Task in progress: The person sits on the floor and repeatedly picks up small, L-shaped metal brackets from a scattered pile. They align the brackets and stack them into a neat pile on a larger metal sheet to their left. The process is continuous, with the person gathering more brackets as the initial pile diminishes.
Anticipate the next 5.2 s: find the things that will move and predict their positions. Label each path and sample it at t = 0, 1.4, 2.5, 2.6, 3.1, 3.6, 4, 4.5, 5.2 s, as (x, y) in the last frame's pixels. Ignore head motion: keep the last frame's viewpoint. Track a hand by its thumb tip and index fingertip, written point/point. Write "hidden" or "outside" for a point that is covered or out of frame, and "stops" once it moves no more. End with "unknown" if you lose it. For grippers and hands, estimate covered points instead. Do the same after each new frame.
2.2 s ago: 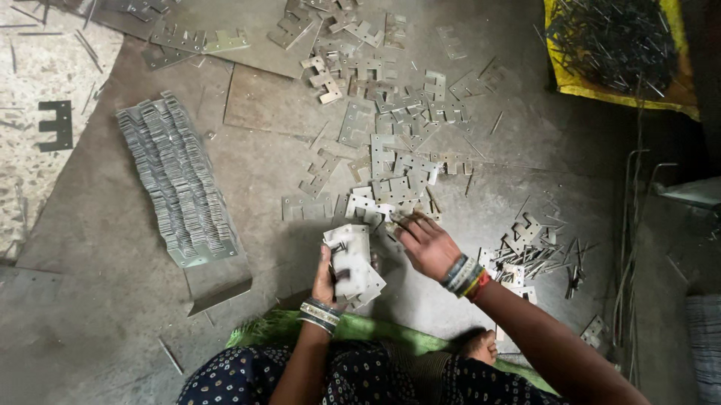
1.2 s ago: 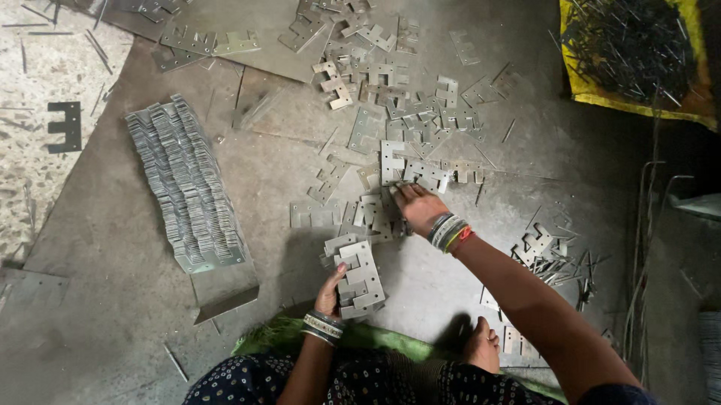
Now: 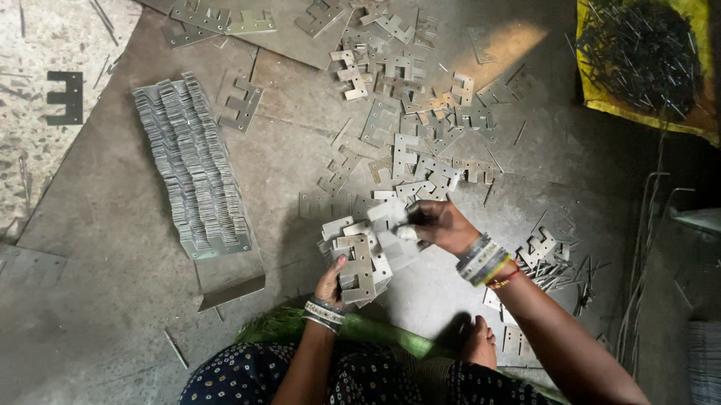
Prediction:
right hand: (415, 231)/(410, 218) (430, 236)/(433, 215) (421, 248)/(409, 232) (422, 240)/(416, 222) (435, 229)/(432, 216) (432, 217)/(426, 197) (442, 233)/(437, 209) (447, 241)/(450, 219) (399, 227)/(413, 202)

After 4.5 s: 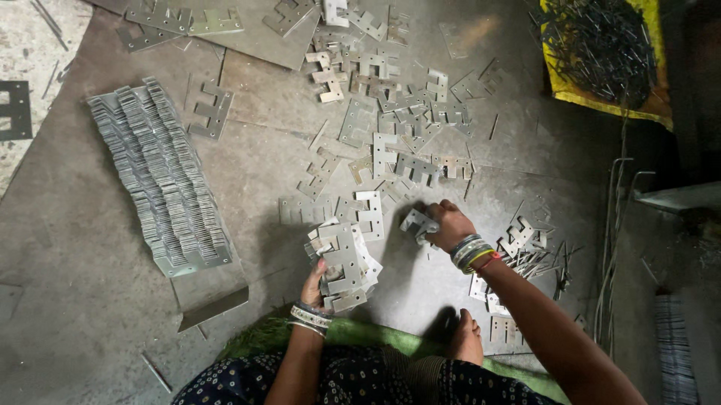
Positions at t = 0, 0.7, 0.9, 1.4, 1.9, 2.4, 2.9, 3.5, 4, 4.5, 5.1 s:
thick bundle of E-shaped metal plates: (344, 264) (345, 265) (346, 266) (343, 264) (350, 273) (390, 281) (379, 281) (386, 281) (389, 284) (392, 282) (395, 286)
left hand: (322, 261)/(340, 255) (322, 265)/(343, 256) (323, 265)/(343, 256) (324, 263)/(342, 252) (336, 266)/(349, 264) (388, 304)/(381, 260) (389, 254)/(375, 245) (353, 250)/(356, 228) (359, 256)/(364, 231) (365, 258)/(364, 230) (362, 267)/(363, 237)
right hand: (429, 235)/(430, 213) (381, 224)/(393, 199) (386, 224)/(399, 206) (498, 250)/(500, 245) (379, 278)/(381, 257) (397, 297)/(402, 250) (401, 295)/(396, 248) (407, 298)/(405, 247) (399, 301)/(409, 247) (399, 306)/(407, 247) (402, 303)/(413, 253)

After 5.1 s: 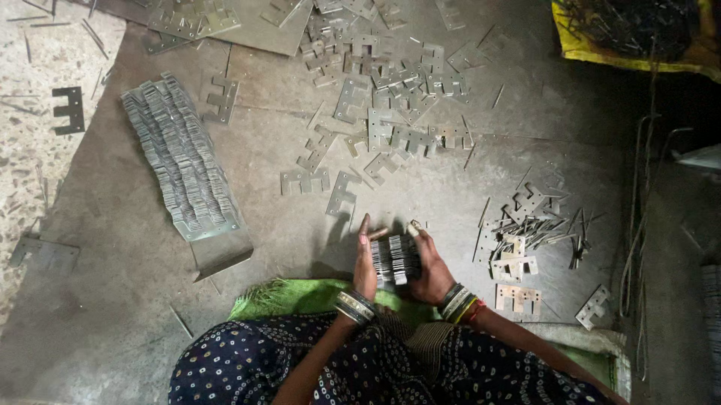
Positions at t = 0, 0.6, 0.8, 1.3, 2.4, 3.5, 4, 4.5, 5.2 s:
thick bundle of E-shaped metal plates: (395, 259) (395, 255) (399, 258) (397, 262) (366, 248) (231, 244) (230, 238) (222, 240) (233, 239)
left hand: (357, 237)/(364, 214) (393, 272)/(367, 221) (386, 284)/(379, 226) (391, 294)/(373, 229) (345, 246)/(336, 222) (232, 267)/(201, 254) (215, 263)/(201, 251) (215, 267)/(186, 253) (177, 229)/(180, 210)
right hand: (407, 277)/(415, 229) (408, 278)/(420, 225) (413, 280)/(417, 228) (413, 284)/(417, 232) (373, 274)/(362, 225) (246, 244)/(239, 220) (273, 239)/(253, 232) (263, 249)/(244, 237) (269, 238)/(248, 198)

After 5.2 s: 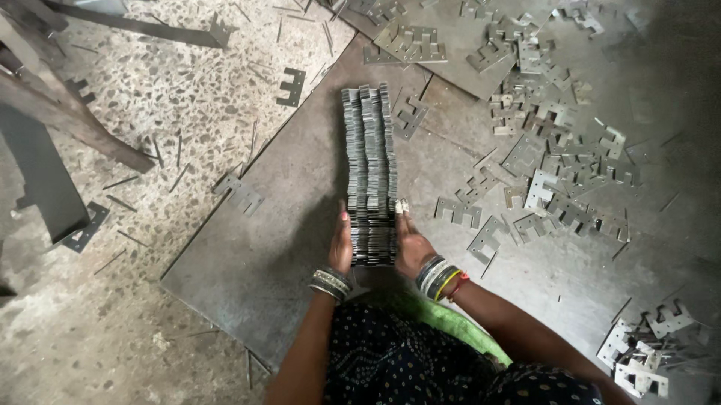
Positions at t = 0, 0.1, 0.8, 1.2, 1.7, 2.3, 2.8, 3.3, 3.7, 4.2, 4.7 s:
thin bundle of E-shaped metal plates: hidden hidden hidden hidden hidden hidden hidden hidden hidden (457, 213) (513, 270)
dark grey E-shaped metal plate: (410, 116) (410, 116) (410, 116) (410, 116) (410, 116) (410, 116) (410, 116) (410, 122) (419, 137) (455, 214) hidden
shiny steel E-shaped metal plate: (569, 214) (569, 214) (569, 214) (569, 214) (569, 214) (569, 214) (569, 214) (564, 206) (582, 226) stops
left hand: (343, 216)/(341, 201) (344, 215)/(339, 201) (341, 213)/(342, 200) (347, 208)/(340, 194) (365, 141)/(340, 122) (411, 120)/(385, 78) (418, 111)/(395, 67) (416, 139)/(405, 113) (435, 156)/(411, 131) (463, 221)/(450, 202) (519, 267)/(509, 250)
right hand: (402, 252)/(402, 211) (403, 240)/(399, 209) (397, 243)/(400, 209) (373, 239)/(393, 200) (426, 158)/(431, 128) (515, 236)/(520, 215) (540, 247)/(542, 232) (540, 208)/(545, 188) (490, 201)/(478, 182) (497, 241)/(488, 220) (672, 315)/(676, 307)

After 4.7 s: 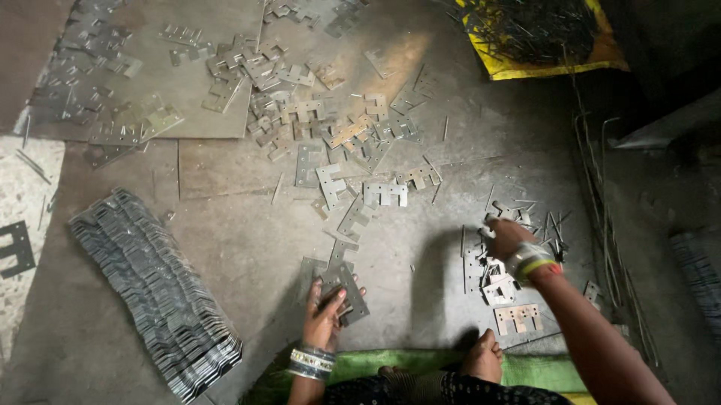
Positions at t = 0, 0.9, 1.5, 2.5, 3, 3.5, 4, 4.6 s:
thin bundle of E-shaped metal plates: (342, 295) (357, 309) (337, 314) (337, 330) (333, 323) (323, 324) (339, 314) (317, 323)
tarnished E-shaped metal plate: (421, 177) (436, 217) hidden hidden hidden hidden hidden hidden
left hand: (342, 293)/(333, 274) (360, 308)/(357, 294) (345, 322)/(331, 305) (342, 330)/(327, 312) (338, 323)/(321, 306) (331, 322)/(314, 306) (317, 307)/(331, 295) (293, 322)/(318, 301)
right hand: (483, 234)/(485, 222) (440, 233)/(438, 208) (489, 138)/(494, 136) (444, 181)/(427, 175) (490, 228)/(469, 226) (405, 301)/(392, 300) (441, 249)/(432, 245) (369, 226)/(349, 219)

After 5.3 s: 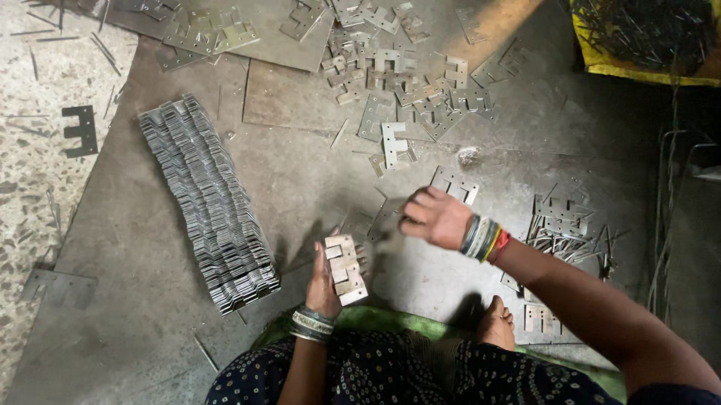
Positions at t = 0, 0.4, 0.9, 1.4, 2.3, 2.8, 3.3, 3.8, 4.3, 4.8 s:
thin bundle of E-shaped metal plates: (345, 269) (335, 263) (331, 270) (364, 268) (371, 255) (370, 247) (369, 259) (371, 259) (376, 260) (366, 261)
dull grey E-shaped metal plate: (356, 224) (356, 224) (350, 222) (414, 252) hidden hidden hidden hidden hidden hidden
bright silver E-shaped metal plate: (394, 145) (394, 145) (394, 145) (394, 145) (394, 145) (405, 175) hidden hidden hidden hidden
left hand: (314, 245)/(339, 230) (309, 250)/(326, 231) (303, 252)/(318, 235) (335, 243)/(355, 231) (348, 232)/(375, 230) (356, 229)/(379, 231) (342, 232)/(374, 235) (346, 233)/(376, 237) (342, 236)/(381, 236) (341, 236)/(375, 238)
right hand: (420, 225)/(404, 221) (404, 230)/(390, 220) (371, 237)/(342, 227) (438, 241)/(431, 228) (417, 194)/(410, 167) (409, 193)/(395, 167) (436, 243)/(450, 222) (440, 239)/(430, 223) (410, 255)/(400, 238) (414, 229)/(424, 212)

